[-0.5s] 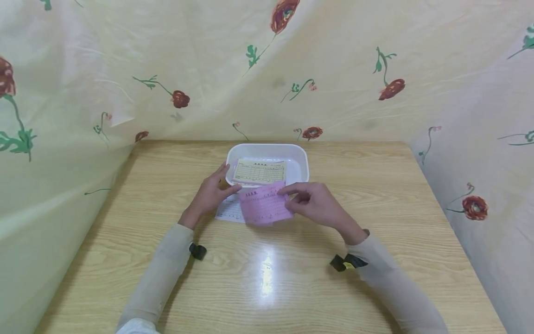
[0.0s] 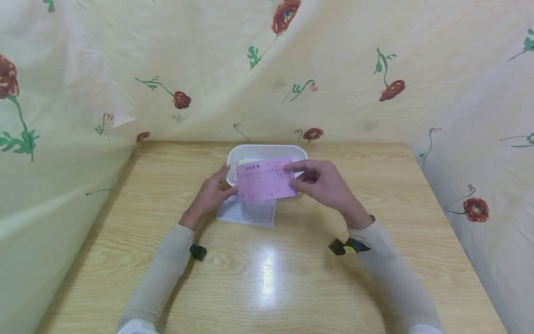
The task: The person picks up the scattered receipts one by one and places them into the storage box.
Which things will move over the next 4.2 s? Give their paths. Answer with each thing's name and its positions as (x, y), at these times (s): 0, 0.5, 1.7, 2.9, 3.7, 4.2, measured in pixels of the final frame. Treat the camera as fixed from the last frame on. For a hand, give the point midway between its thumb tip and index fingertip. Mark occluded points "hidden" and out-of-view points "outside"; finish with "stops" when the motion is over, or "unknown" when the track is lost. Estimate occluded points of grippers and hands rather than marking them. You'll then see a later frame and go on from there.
pink receipt: (266, 180) (263, 152) (260, 171) (263, 175) stops
right hand: (297, 179) (295, 152) (287, 165) (293, 178) (286, 211) (285, 210)

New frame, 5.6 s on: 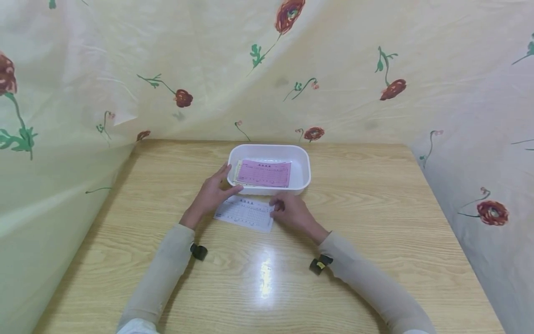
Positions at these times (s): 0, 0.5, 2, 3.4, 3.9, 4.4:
white receipt: (245, 213) (248, 215) (266, 207) (277, 155) (267, 161) (263, 166)
right hand: (280, 210) (283, 207) (305, 195) (315, 144) (301, 150) (293, 152)

